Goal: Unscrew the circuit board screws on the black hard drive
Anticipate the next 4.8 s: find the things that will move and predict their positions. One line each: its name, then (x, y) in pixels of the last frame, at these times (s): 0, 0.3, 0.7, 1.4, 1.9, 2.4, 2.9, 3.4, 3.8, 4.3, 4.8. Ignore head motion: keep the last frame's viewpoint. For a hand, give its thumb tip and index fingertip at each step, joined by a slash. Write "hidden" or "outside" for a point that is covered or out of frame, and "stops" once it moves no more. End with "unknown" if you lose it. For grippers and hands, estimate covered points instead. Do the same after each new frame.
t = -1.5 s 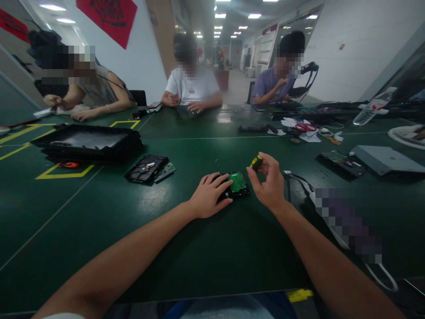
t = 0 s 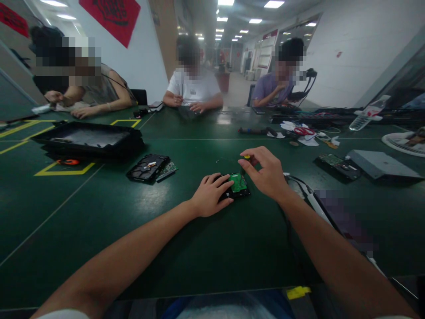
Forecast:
right hand: (241, 160)/(241, 156) (248, 160)/(244, 152) (251, 165)/(248, 152) (246, 168)/(246, 154) (246, 168)/(248, 154) stops

